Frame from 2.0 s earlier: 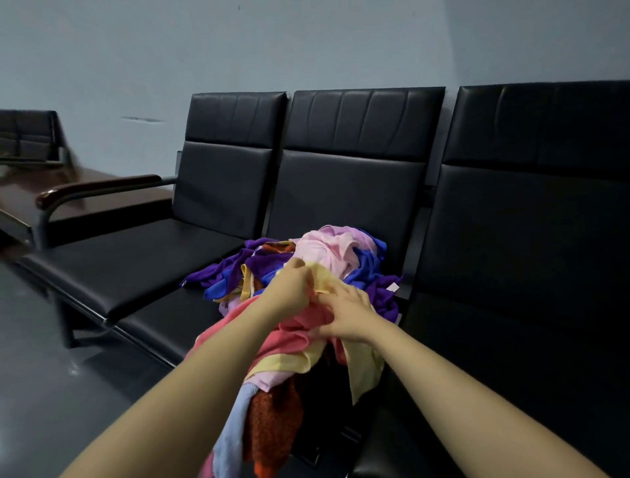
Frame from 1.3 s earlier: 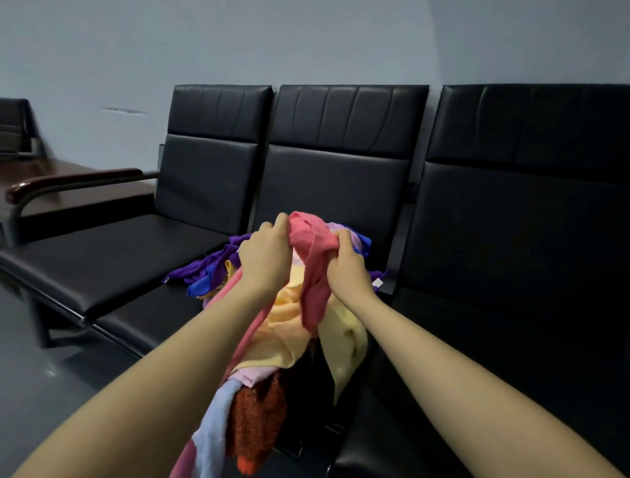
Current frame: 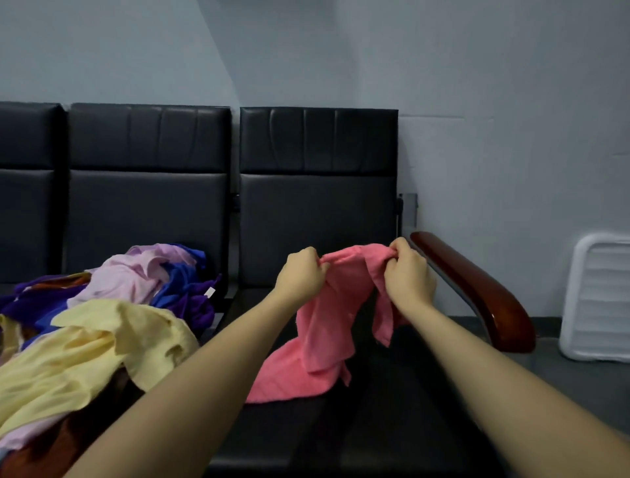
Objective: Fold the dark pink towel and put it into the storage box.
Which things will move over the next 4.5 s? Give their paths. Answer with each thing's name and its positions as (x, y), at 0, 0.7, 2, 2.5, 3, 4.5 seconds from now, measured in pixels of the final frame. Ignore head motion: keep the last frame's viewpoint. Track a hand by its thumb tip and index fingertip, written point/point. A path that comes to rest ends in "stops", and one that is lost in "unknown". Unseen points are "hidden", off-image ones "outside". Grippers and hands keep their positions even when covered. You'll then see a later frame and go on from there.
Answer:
dark pink towel: (327, 320) (319, 347) (330, 353) (341, 363) (322, 331) (322, 351)
left hand: (323, 261)/(316, 268) (295, 318)/(292, 312) (301, 339)/(297, 336) (309, 337)/(309, 333) (299, 249)/(298, 251) (298, 258)/(292, 258)
right hand: (402, 255)/(392, 251) (329, 342)/(351, 351) (354, 343)/(353, 352) (392, 319)/(385, 316) (395, 262)/(390, 265) (375, 268)/(366, 265)

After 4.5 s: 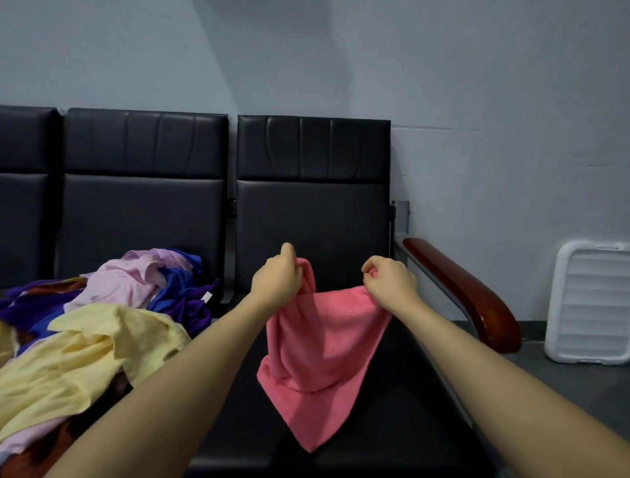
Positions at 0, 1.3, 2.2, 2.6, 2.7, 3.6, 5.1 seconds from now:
dark pink towel: (320, 353) (334, 320) (337, 310) (337, 300) (337, 303) (335, 288) (332, 273)
left hand: (297, 262)/(291, 262) (249, 209)/(259, 200) (239, 216)/(250, 204) (237, 207)/(243, 209) (236, 208)/(242, 210) (247, 194)/(255, 192) (267, 216)/(268, 200)
right hand: (370, 272)/(362, 269) (429, 203)/(421, 202) (439, 218)/(423, 203) (446, 209)/(445, 204) (448, 210)/(446, 205) (444, 203)/(436, 193) (409, 220)/(399, 209)

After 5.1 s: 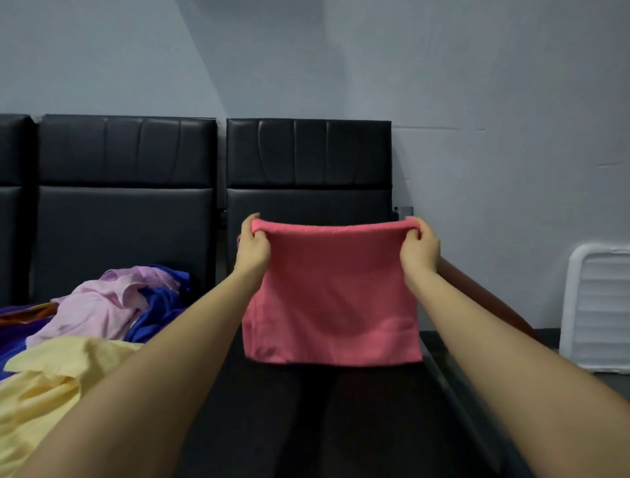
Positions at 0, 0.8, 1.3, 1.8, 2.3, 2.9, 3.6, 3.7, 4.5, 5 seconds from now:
dark pink towel: (333, 294) (329, 368) (326, 374) (322, 367) (316, 370) (309, 410) (350, 405) (348, 404) (476, 372) outside
left hand: (257, 232)/(259, 212) (232, 312)/(242, 325) (253, 329)/(253, 337) (261, 331)/(245, 328) (247, 365)/(230, 361) (288, 343)/(284, 345) (316, 382)/(294, 364) (315, 382)/(291, 375) (430, 315)/(406, 309) outside
right hand: (419, 232)/(406, 219) (421, 303)/(411, 322) (389, 335)/(388, 343) (376, 321)/(387, 316) (319, 370)/(316, 351) (312, 373)/(306, 369) (376, 376)/(408, 384) (371, 385)/(412, 384) (503, 329)/(526, 332) outside

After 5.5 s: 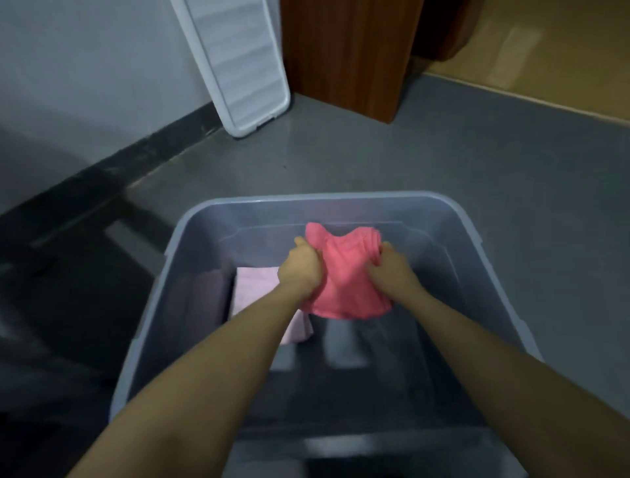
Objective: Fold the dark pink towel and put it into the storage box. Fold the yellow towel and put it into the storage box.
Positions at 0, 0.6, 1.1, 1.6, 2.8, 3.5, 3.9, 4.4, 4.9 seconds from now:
dark pink towel: (345, 273) (362, 311) (361, 310) (361, 335) hidden hidden hidden hidden hidden
left hand: (316, 253)/(300, 250) (340, 308)/(335, 289) (340, 297)/(337, 293) (277, 249)/(283, 256) unknown
right hand: (365, 261)/(377, 257) (389, 300)/(382, 279) (378, 304)/(373, 290) (331, 248)/(320, 251) unknown

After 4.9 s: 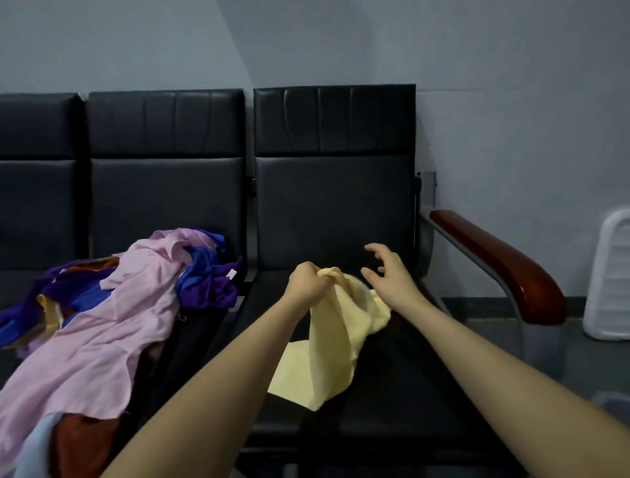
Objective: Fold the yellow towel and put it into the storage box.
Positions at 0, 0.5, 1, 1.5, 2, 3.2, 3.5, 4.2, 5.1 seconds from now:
yellow towel: (333, 335) (322, 360) (320, 358) (299, 351) (300, 337) (328, 345) (339, 331) (338, 290) (369, 268)
left hand: (332, 275)/(327, 281) (322, 311)/(317, 306) (318, 311)/(325, 308) (282, 302)/(284, 310) (263, 286)/(275, 279) (281, 305)/(287, 296) (268, 262)/(275, 255) (290, 203)/(291, 176) (296, 190)/(293, 187)
right hand: (362, 267)/(363, 246) (345, 339)/(335, 330) (329, 314)/(325, 316) (313, 349)/(329, 331) (355, 291)/(349, 289) (355, 307)/(356, 319) (391, 244)/(381, 259) (420, 186)/(418, 197) (478, 177)/(476, 155)

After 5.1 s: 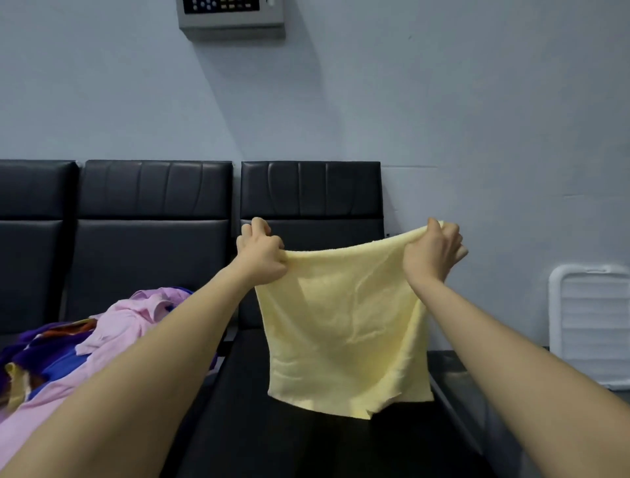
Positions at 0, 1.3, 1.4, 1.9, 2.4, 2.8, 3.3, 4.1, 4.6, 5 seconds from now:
yellow towel: (345, 325) (325, 331) (324, 339) (335, 336) (335, 335) (335, 321) (330, 322) (327, 395) (322, 395) (313, 394)
left hand: (280, 254)/(278, 250) (247, 247)/(250, 244) (258, 249)/(256, 251) (250, 261)/(263, 252) (249, 274)/(249, 262) (263, 255)/(270, 248) (248, 284)/(257, 280) (256, 359)/(252, 362) (265, 367)/(246, 357) (248, 393)/(235, 388)
right hand: (431, 245)/(428, 226) (430, 250)/(417, 251) (431, 258)/(422, 256) (435, 264)/(420, 257) (430, 275)/(413, 271) (413, 256)/(402, 247) (417, 285)/(405, 285) (394, 353)/(397, 353) (365, 356)/(369, 341) (326, 394)/(321, 377)

